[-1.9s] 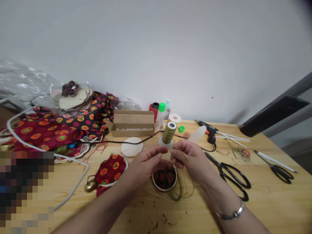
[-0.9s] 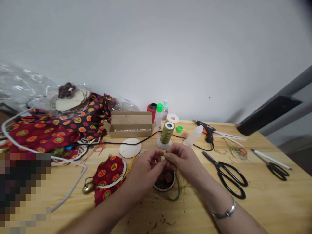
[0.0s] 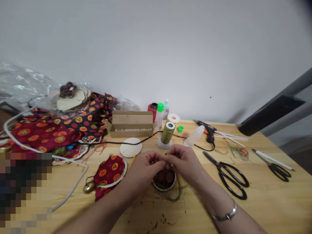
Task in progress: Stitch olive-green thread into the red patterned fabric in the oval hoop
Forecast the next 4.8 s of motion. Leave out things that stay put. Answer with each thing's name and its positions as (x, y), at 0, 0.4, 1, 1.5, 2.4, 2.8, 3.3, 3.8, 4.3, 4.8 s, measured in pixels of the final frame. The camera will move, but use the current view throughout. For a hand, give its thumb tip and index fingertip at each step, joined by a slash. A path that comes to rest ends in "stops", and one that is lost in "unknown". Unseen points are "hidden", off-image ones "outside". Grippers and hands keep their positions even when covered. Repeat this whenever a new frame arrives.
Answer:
left hand: (168, 162)/(168, 164) (169, 161)/(169, 165) (169, 160)/(171, 165) (164, 154)/(162, 154) (160, 151)/(159, 155) (159, 151)/(155, 154) (163, 154)/(162, 157) (166, 158)/(165, 162) (168, 161)/(169, 161) (169, 161)/(169, 162)
right hand: (163, 156)/(167, 158) (163, 156)/(168, 159) (164, 154)/(168, 157) (170, 152)/(168, 158) (161, 174)/(166, 185) (158, 211)/(174, 206) (166, 151)/(165, 146) (163, 156)/(163, 157) (165, 156)/(168, 159) (166, 154)/(170, 158)

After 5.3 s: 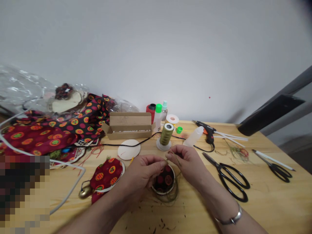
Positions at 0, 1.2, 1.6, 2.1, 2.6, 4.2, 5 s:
olive-green thread strands: (166, 159) (167, 157) (166, 158) (167, 159) (169, 161) (171, 175) (162, 157)
left hand: (167, 162)/(169, 166) (164, 159)/(164, 165) (163, 160)/(161, 163) (165, 162)/(162, 167) (169, 167)/(171, 173) (159, 155)/(165, 153) (164, 156)/(171, 154)

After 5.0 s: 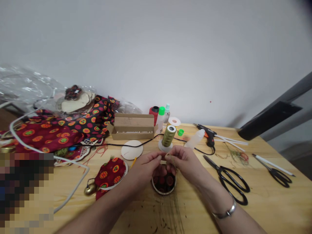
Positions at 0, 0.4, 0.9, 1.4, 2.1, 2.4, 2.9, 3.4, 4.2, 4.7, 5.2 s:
left hand: (167, 157)/(173, 155) (168, 161)/(172, 155) (166, 163)/(168, 168) (169, 162)/(168, 170) (169, 163)/(167, 169) (169, 163)/(168, 167) (169, 163)/(171, 169) (168, 161)/(167, 166) (166, 157)/(165, 162) (162, 155)/(163, 161) (161, 154)/(153, 160)
right hand: (165, 157)/(169, 159) (165, 157)/(169, 160) (165, 159)/(169, 161) (166, 159)/(170, 160) (165, 158)/(171, 160) (165, 158)/(170, 160) (166, 156)/(172, 161) (166, 155)/(164, 158) (173, 156)/(172, 163) (163, 177)/(166, 187) unknown

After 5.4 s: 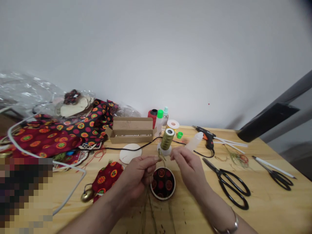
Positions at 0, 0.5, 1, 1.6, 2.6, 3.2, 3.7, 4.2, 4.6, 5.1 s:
left hand: (160, 158)/(152, 166) (168, 164)/(172, 173) (167, 167)/(169, 171) (167, 166)/(169, 172) (164, 159)/(163, 165) (168, 164)/(170, 171) (167, 166)/(165, 173) unknown
right hand: (173, 156)/(172, 164) (162, 159)/(163, 161) (166, 157)/(171, 167) (167, 155)/(168, 164) (164, 157)/(163, 158) (165, 159)/(170, 163) (168, 157)/(173, 162) stops

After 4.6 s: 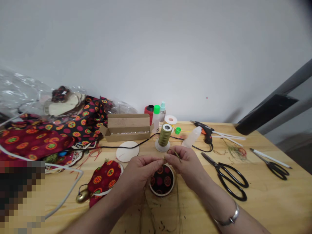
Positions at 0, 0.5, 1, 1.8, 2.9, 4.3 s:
left hand: (166, 160)/(170, 160) (165, 162)/(168, 164) (165, 162)/(165, 167) (162, 162)/(163, 169) (165, 162)/(167, 171) (153, 158)/(156, 147)

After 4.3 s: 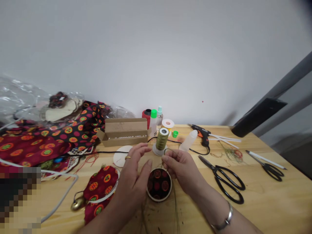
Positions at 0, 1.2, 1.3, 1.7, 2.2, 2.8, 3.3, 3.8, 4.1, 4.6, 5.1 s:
olive-green thread strands: (163, 161) (160, 162) (159, 163) (159, 164) (160, 164) (159, 164) (158, 159) (158, 160) (155, 162) (154, 161) (157, 161)
left hand: (151, 162)/(153, 152) (160, 164)/(161, 170) (160, 165)/(161, 170) (160, 166)/(161, 169) (161, 168)/(161, 172) (160, 167)/(160, 170) (157, 163)/(158, 167) (154, 157)/(154, 163) (152, 156)/(153, 161) (151, 156)/(147, 162) (156, 161)/(155, 166)
right hand: (162, 156)/(168, 164) (157, 161)/(162, 167) (157, 161)/(162, 167) (158, 162)/(162, 165) (158, 162)/(162, 165) (157, 162)/(162, 165) (160, 156)/(158, 162) (160, 159)/(159, 165) (157, 169)/(154, 175) (150, 209)/(156, 218) (155, 165)/(152, 157)

